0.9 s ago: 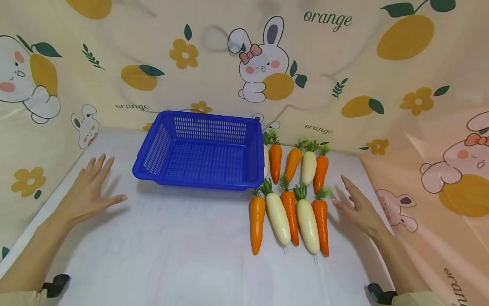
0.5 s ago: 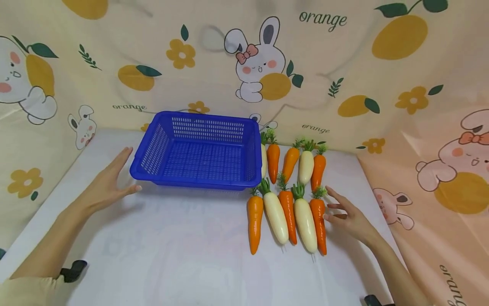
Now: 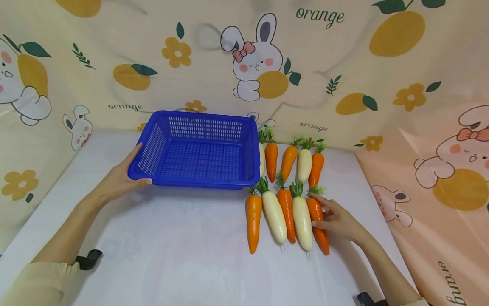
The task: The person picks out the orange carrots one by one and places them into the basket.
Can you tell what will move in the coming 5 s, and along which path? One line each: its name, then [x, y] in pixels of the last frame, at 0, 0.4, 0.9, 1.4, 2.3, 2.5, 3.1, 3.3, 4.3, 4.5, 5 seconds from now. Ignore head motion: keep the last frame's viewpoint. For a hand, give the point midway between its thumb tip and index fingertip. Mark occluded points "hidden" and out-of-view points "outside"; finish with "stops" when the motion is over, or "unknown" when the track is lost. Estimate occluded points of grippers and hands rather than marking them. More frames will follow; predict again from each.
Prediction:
orange carrot: [318, 223] [319, 215] [305, 179] [271, 152] [204, 140] [193, 142] [173, 155] [172, 156] [165, 157] stops
right hand: [315, 209] [319, 201] [307, 166] [274, 139] [207, 130] [196, 132] [175, 148] [174, 148] [222, 129] [242, 129] [287, 136]

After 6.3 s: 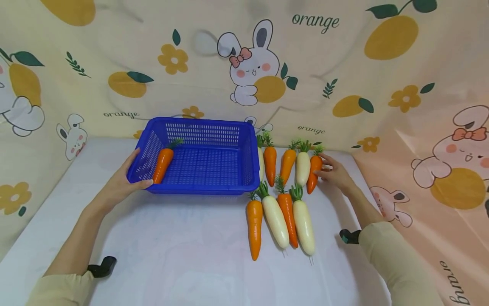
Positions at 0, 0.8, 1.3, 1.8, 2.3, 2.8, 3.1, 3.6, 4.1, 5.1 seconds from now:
orange carrot: [314, 172] [315, 169] [313, 159] [286, 150] [243, 145] [208, 152] [188, 159] [179, 166] stops
right hand: [321, 162] [319, 158] [317, 148] [290, 137] [245, 132] [209, 142] [188, 149] [179, 157] [182, 156] [245, 143]

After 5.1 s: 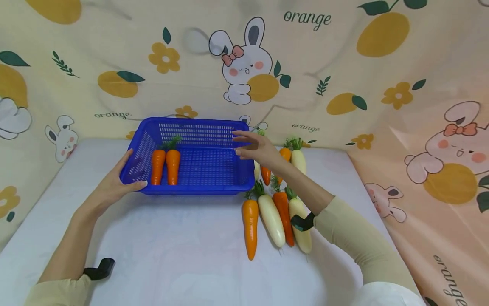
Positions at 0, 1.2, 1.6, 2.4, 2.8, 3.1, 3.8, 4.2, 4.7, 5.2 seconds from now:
orange carrot: [283, 220] [283, 220] [285, 219] [284, 207] [271, 187] [244, 167] [204, 158] [188, 163] [185, 166] [186, 166]
white radish: [301, 229] [301, 229] [319, 221] [314, 222] stops
right hand: [239, 142] [288, 199] [284, 203] [288, 191] [276, 169] [249, 151] [206, 146] [190, 153] [187, 157] [212, 145]

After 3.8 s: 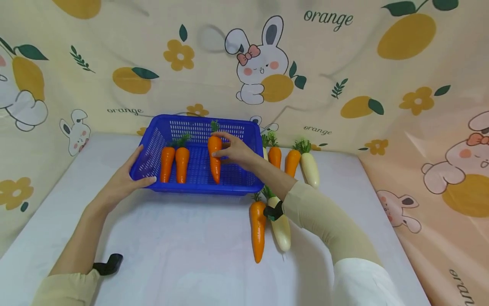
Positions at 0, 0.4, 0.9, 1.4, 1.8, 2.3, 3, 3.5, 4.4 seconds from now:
orange carrot: [215, 157] [198, 162] [195, 165] stops
right hand: [216, 145] [199, 151] [197, 155] [223, 145] [253, 143] [284, 148] [299, 157] [290, 156] [291, 145]

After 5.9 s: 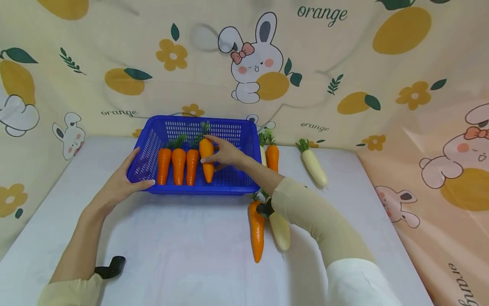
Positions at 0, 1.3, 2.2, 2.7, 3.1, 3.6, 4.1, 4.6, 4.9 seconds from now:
orange carrot: [273, 159] [273, 159] [273, 159] [273, 159] [271, 165] [275, 162] [275, 156] [255, 146] [241, 146]
right hand: [208, 148] [228, 140] [281, 143] [279, 151] [273, 154] [279, 151] [278, 142] [257, 131] [242, 132]

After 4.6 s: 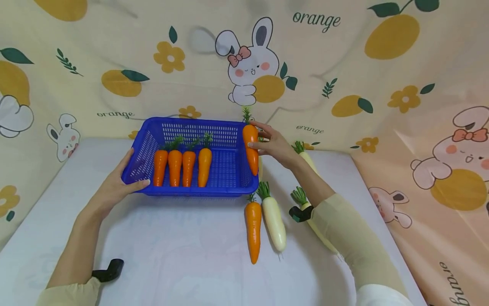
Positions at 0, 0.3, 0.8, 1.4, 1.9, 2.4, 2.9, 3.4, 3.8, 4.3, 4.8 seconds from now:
orange carrot: [251, 147] [237, 147] [218, 156] [215, 163] [220, 167] stops
light orange carrot: [253, 229] [253, 229] [253, 229] [253, 229] [253, 229] [253, 229] [253, 229] [252, 230] [253, 230] [255, 227] [267, 197]
white radish: [274, 224] [274, 224] [274, 224] [274, 224] [274, 224] [274, 224] [274, 224] [273, 206] [293, 216] [290, 218] [290, 218]
right hand: [253, 133] [239, 133] [220, 144] [218, 150] [225, 147] [245, 165] [264, 193] [258, 209] [252, 214] [253, 212] [269, 181]

